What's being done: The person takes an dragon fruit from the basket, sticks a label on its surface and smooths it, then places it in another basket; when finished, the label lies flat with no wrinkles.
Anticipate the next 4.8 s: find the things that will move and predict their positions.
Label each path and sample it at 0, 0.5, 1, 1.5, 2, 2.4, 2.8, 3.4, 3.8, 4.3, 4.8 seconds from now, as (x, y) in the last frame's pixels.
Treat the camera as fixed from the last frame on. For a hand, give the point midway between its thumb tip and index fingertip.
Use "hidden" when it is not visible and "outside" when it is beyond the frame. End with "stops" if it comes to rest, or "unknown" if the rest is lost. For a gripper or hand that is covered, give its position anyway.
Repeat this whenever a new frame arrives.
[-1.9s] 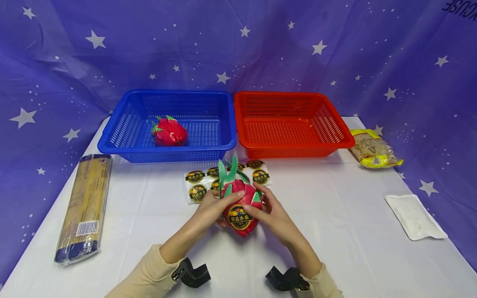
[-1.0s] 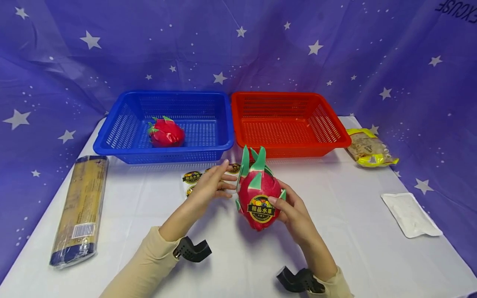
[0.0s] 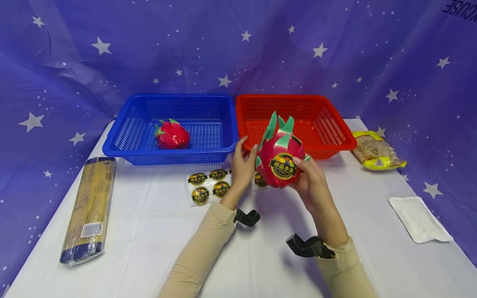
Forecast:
red dragon fruit with green leaves: (281, 158) (277, 123) (265, 123) (261, 130) stops
left hand: (251, 141) (252, 141) (252, 141) (251, 141) (252, 141) (251, 141) (252, 142) (252, 142) (252, 142) (251, 144) (204, 156)
right hand: (292, 154) (284, 116) (269, 115) (261, 124) (261, 132) (263, 135) (260, 130) (264, 123) (268, 121) (275, 115) (270, 112)

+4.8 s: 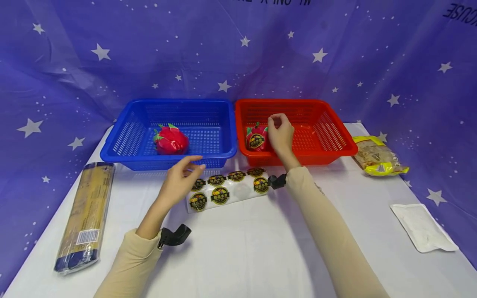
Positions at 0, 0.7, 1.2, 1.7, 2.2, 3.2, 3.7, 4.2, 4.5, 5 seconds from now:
left hand: (202, 162) (125, 151) (125, 152) unknown
right hand: (269, 117) (245, 123) (201, 131) (172, 123) (166, 115) (178, 129) (174, 137) (170, 142) stops

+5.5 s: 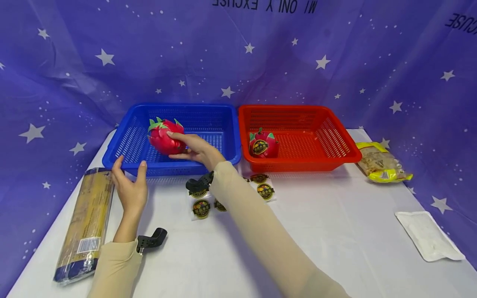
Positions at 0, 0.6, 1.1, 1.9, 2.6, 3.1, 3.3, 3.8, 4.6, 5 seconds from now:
red dragon fruit with green leaves: (167, 137) (179, 131) (217, 204) (234, 250) (232, 247) stops
white sheet of round stickers: (212, 199) (212, 199) (212, 199) (212, 199) (212, 199) (212, 199) (212, 199) (212, 199) (212, 199) (236, 198)
right hand: (169, 135) (190, 133) (224, 206) (244, 254) (242, 250) (242, 245) (244, 244) (254, 232) (283, 193) (275, 186)

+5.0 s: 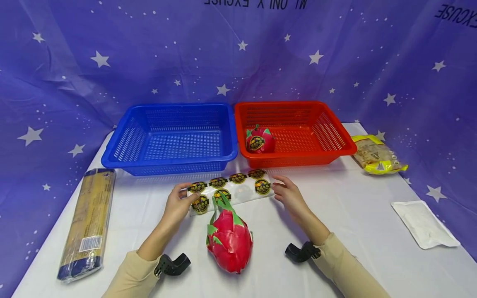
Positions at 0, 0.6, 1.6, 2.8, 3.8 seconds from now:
right hand: (272, 181) (263, 182) (259, 189) stops

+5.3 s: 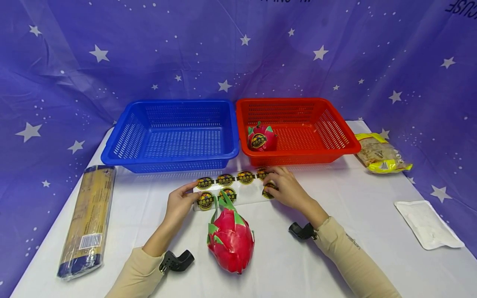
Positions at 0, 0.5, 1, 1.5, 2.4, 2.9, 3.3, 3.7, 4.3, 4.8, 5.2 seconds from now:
round black and gold label: (268, 192) (268, 194) (268, 195) (268, 194) (272, 193) (275, 193) (273, 192) (270, 199) (270, 209) (269, 218) (268, 220)
left hand: (198, 188) (198, 188) (198, 189) (198, 188) (197, 191) (197, 190) (198, 189) (194, 190) (204, 223) (215, 234) (221, 232)
right hand: (264, 188) (263, 189) (263, 190) (264, 190) (268, 189) (273, 187) (274, 189) (272, 195) (272, 207) (272, 215) (271, 217)

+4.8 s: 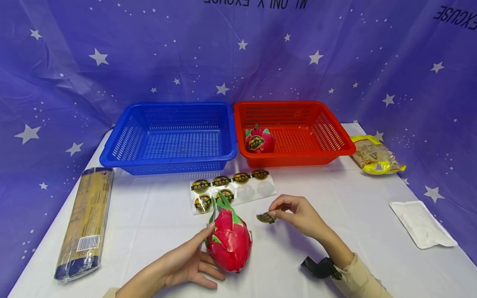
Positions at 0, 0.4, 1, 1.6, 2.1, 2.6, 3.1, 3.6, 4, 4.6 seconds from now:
red dragon fruit with green leaves: (230, 240) (230, 240) (231, 242) (230, 216) (232, 212) stops
round black and gold label: (266, 218) (265, 220) (265, 222) (263, 224) (251, 227) (240, 230) (240, 229) (240, 228) (239, 224) (239, 221)
left hand: (213, 234) (219, 232) (219, 231) (220, 206) (224, 202) stops
right hand: (269, 215) (268, 217) (268, 219) (266, 218) (252, 219) (237, 217) (234, 216) stops

